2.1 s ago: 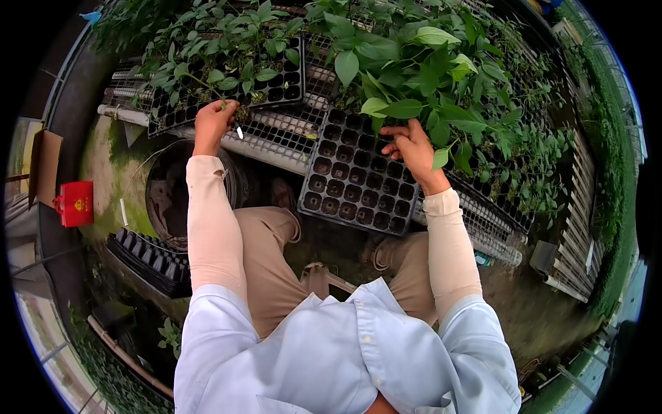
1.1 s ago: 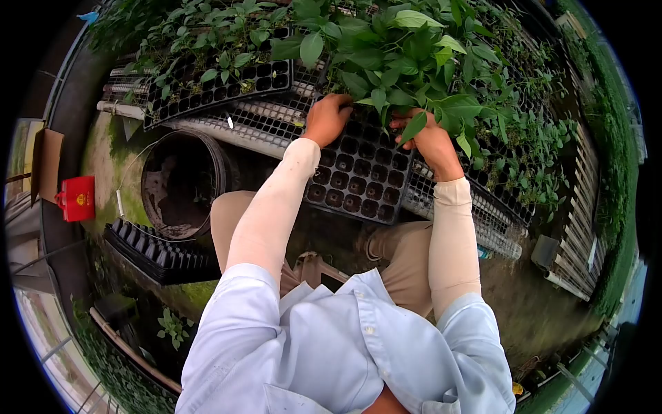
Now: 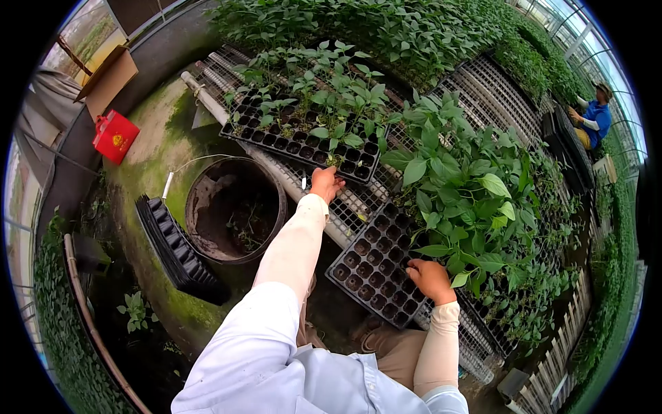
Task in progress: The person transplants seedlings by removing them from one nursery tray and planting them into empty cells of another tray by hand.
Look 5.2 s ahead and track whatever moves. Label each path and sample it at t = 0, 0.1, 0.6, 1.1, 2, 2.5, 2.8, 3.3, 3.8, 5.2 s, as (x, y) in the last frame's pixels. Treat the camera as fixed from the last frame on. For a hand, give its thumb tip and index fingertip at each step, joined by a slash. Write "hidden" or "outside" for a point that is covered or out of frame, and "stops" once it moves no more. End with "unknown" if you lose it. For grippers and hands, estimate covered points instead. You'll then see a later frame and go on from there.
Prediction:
black tray with sparse seedlings: (307, 126) (305, 127) (298, 130) (307, 136) (316, 148) (333, 135) (331, 123) (350, 145) (347, 160) (358, 243)
left hand: (332, 164)/(332, 167) (322, 162)/(323, 164) (292, 162)/(298, 162) (298, 177)/(304, 175) (279, 162)/(297, 172) (272, 153)/(293, 155) (262, 149)/(286, 151) (265, 151)/(286, 151) (252, 154)/(269, 147) (244, 195)/(283, 188)
right hand: (409, 271)/(411, 265) (406, 271)/(408, 264) (390, 268)/(391, 260) (368, 205)/(367, 200) (382, 166)/(387, 167) (388, 157)/(394, 155) (391, 142)/(403, 134) (414, 176)/(425, 159) (433, 231)/(443, 204) (433, 368)/(454, 342)

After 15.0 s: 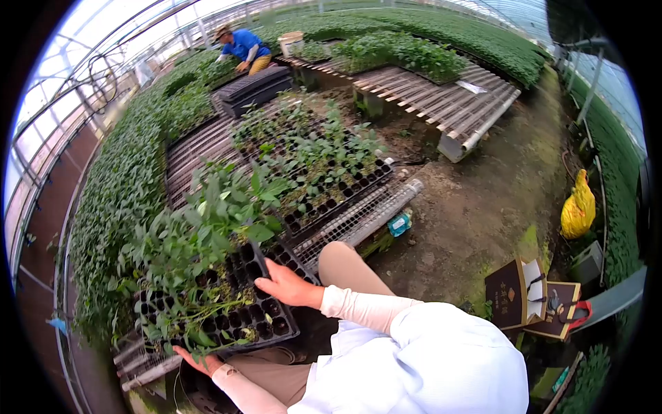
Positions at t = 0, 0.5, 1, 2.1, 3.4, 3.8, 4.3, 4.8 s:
black tray with sparse seedlings: (212, 300) (225, 294) (251, 260) (383, 180) (456, 273) (461, 255) (460, 232) (439, 233)
left hand: (175, 347)/(177, 338) (187, 328)/(179, 322) (188, 289)/(178, 288) (335, 166)/(342, 161) (434, 255)/(421, 247) (434, 241)/(425, 236) (446, 217)/(431, 217) (426, 221)/(422, 223)
right hand: (257, 281)/(255, 259) (271, 274)/(274, 247) (313, 241)/(316, 216) (474, 199)/(469, 191) (483, 317)/(482, 314) (486, 303)/(485, 301) (478, 282)/(484, 291) (435, 278)/(433, 287)

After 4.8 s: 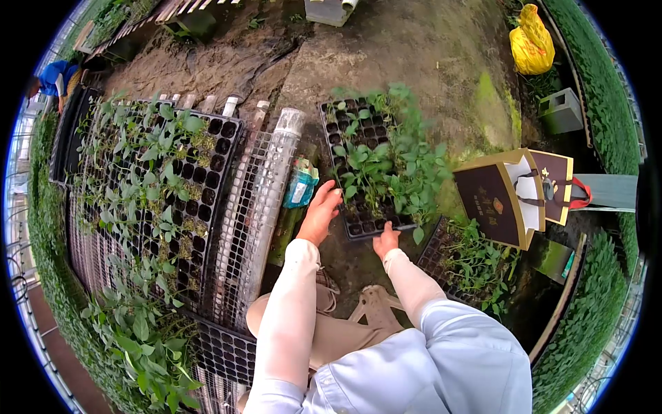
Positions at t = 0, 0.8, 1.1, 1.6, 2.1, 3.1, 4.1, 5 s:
black tray with sparse seedlings: (367, 166) (354, 168) stops
black tray half filled with tall seedlings: (191, 347) (191, 347) (191, 347) (191, 347) (191, 347) (191, 347) (192, 346) (154, 344)
black tray full of dense seedlings: hidden hidden hidden (126, 360) (126, 360) (124, 353) (194, 391) (192, 389)
left hand: (337, 190)/(333, 182) (270, 287)/(268, 265) (233, 383)/(228, 370) (233, 407)/(229, 399) (211, 402)/(211, 396) (131, 347)/(133, 347) outside/(221, 411) outside/(226, 413)
right hand: (389, 219)/(391, 224) (381, 280)/(383, 278) (379, 263)/(376, 259) (219, 395)/(209, 385) (234, 382)/(226, 378) (218, 328)/(217, 320) (219, 333)/(210, 320) (161, 334)/(153, 331)

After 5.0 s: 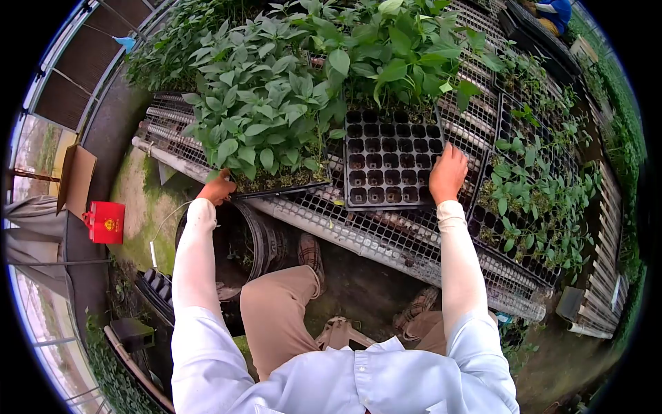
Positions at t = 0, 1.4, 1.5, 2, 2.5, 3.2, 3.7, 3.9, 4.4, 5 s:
leafy pepper seedling: hidden (290, 126) (296, 127) (383, 85) (382, 90) (386, 93) hidden hidden hidden hidden
leafy pepper seedling: hidden hidden hidden hidden hidden (289, 120) (362, 83) (353, 84) (351, 86) hidden
leafy pepper seedling: hidden (282, 167) (290, 171) (290, 162) (290, 167) (268, 161) (277, 163) (273, 161) (274, 164) (364, 99)
left hand: (232, 187)/(229, 170) (287, 192)/(282, 181) (294, 187)/(291, 176) (294, 175)/(293, 171) (294, 178)/(291, 174) (295, 174)/(295, 171) (292, 178)/(291, 174) (292, 175)/(291, 172) (288, 173)/(286, 171) (279, 171)/(279, 161)
right hand: (440, 158)/(444, 144) (304, 169)/(303, 167) (310, 169)/(310, 165) (371, 109)/(375, 109) (369, 114)/(373, 113) (308, 151)/(308, 146) (355, 114)/(361, 111) (357, 118)/(359, 117) (299, 181)/(300, 174) (353, 126)/(358, 127)

